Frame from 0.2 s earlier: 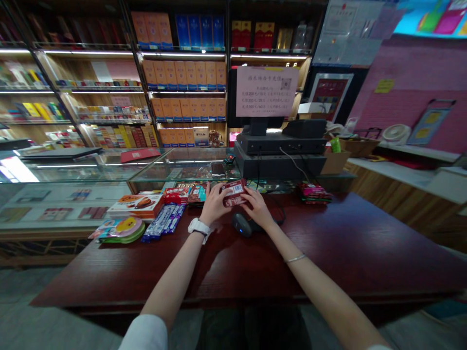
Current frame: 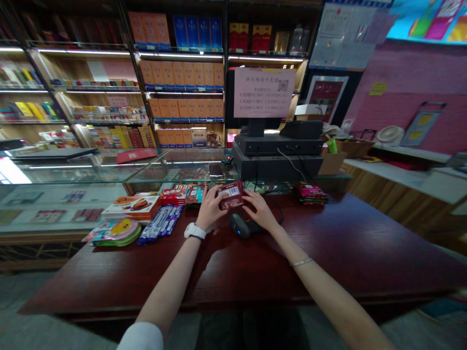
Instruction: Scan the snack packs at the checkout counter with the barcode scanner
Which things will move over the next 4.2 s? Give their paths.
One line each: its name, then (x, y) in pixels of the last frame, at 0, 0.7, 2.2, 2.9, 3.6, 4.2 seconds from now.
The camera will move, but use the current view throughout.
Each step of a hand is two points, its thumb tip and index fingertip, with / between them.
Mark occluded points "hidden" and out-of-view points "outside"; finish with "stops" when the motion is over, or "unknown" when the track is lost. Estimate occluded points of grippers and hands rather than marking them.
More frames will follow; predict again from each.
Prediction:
pink and maroon snack pack: (231, 195) (224, 198) (222, 198) stops
black barcode scanner: (244, 226) (244, 226) (249, 208) stops
left hand: (226, 208)/(227, 196) (220, 211)/(220, 202) stops
right hand: (245, 207)/(241, 199) (253, 231)/(248, 211) (254, 218)/(251, 202) (256, 215)/(255, 208) (256, 215)/(255, 208) (255, 217)/(251, 202)

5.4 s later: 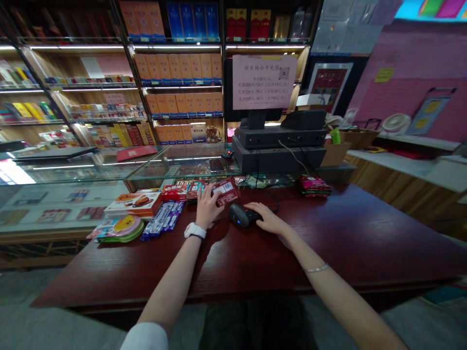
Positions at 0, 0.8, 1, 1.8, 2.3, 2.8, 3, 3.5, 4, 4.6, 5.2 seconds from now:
pink and maroon snack pack: (225, 192) (233, 192) (235, 192) (236, 192) (233, 190) (237, 190) (237, 191) (238, 187) (280, 179) (318, 181) (316, 179)
left hand: (222, 204)/(222, 196) (227, 205)/(230, 197) (227, 204)/(232, 198) (226, 201)/(232, 195) (221, 198)/(228, 192) (231, 202)/(229, 190) (231, 202)/(229, 191) (231, 200)/(232, 192) (272, 192)/(273, 187) (309, 194)/(311, 191) (312, 191)/(314, 187)
right hand: (258, 220)/(243, 206) (243, 195)/(246, 178) (242, 198)/(239, 180) (244, 197)/(241, 198) (245, 200)/(240, 186) (248, 199)/(243, 185) (244, 200)/(241, 186) (243, 199)/(243, 186) (284, 193)/(285, 181) (318, 195)/(320, 185) (319, 191)/(318, 183)

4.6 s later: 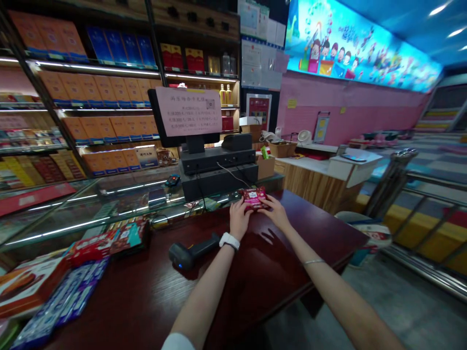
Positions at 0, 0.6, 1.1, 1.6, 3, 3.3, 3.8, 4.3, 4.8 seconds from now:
left hand: (251, 211)/(252, 207) (254, 205)/(255, 201) (254, 205)/(253, 202) (251, 205)/(252, 203) (249, 209)/(254, 201) (251, 211)/(255, 201) (246, 217)/(250, 201) (214, 226)/(216, 209) (157, 243)/(163, 230)
right hand: (259, 208)/(259, 199) (261, 203)/(260, 196) (262, 204)/(260, 197) (263, 201)/(261, 201) (266, 205)/(259, 196) (264, 207)/(260, 196) (260, 211)/(256, 196) (229, 218)/(225, 202) (176, 238)/(170, 221)

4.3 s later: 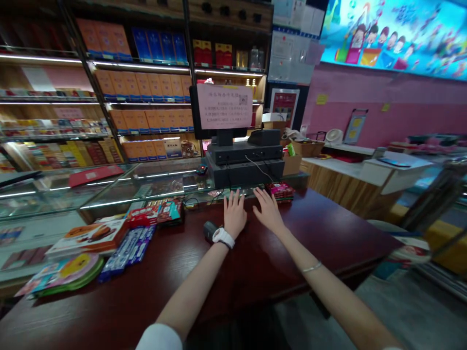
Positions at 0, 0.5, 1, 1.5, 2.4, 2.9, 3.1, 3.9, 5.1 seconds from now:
teal and maroon snack pack: (169, 209) (169, 209) (169, 209) (169, 212) (170, 207) (185, 201) (198, 202) (212, 209) (212, 212)
left hand: (242, 210)/(245, 196) (194, 218)/(198, 208) (165, 218)/(166, 212) (164, 221)/(162, 212) (162, 219)/(161, 210) (177, 215)/(180, 208) (187, 216)/(191, 208) (198, 217)/(203, 209) (209, 227)/(204, 205)
right hand: (256, 205)/(253, 190) (211, 215)/(206, 201) (178, 222)/(175, 209) (176, 224)/(176, 212) (177, 220)/(175, 210) (200, 209)/(192, 202) (214, 208)/(204, 203) (227, 210)/(219, 205) (224, 214)/(215, 213)

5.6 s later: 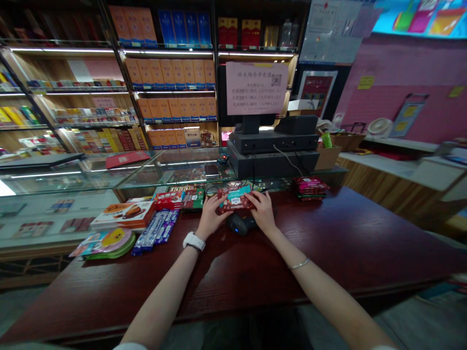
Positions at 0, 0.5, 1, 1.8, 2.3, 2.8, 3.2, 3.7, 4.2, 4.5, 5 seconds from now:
left hand: (230, 211)/(227, 196) (227, 210)/(225, 197) (227, 211)/(229, 199) (227, 209)/(228, 199) (228, 209)/(228, 199) (224, 208)/(230, 201) (222, 203)/(224, 199) (224, 203)/(220, 193) (227, 211)/(226, 192) (229, 212)/(228, 193) (231, 215)/(229, 194)
right hand: (253, 205)/(244, 193) (243, 208)/(239, 198) (243, 209)/(239, 198) (246, 207)/(241, 196) (247, 205)/(242, 196) (248, 204)/(243, 197) (244, 203)/(250, 191) (244, 203)/(251, 204) (250, 199)/(257, 201) stops

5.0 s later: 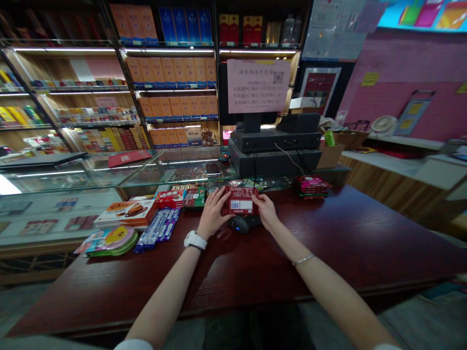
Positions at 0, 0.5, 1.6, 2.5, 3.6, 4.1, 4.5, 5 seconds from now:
left hand: (233, 214)/(230, 192) (229, 206)/(228, 199) (230, 206)/(234, 196) (222, 202)/(221, 192) (228, 213)/(227, 191) (232, 218)/(230, 194) (231, 208)/(224, 188) (225, 208)/(230, 190)
right hand: (252, 195)/(257, 199) (249, 198)/(253, 198) (244, 207)/(240, 203) (245, 206)/(238, 203) (252, 203)/(244, 195) (252, 204)/(242, 199) (248, 203)/(243, 200) (249, 198)/(246, 193)

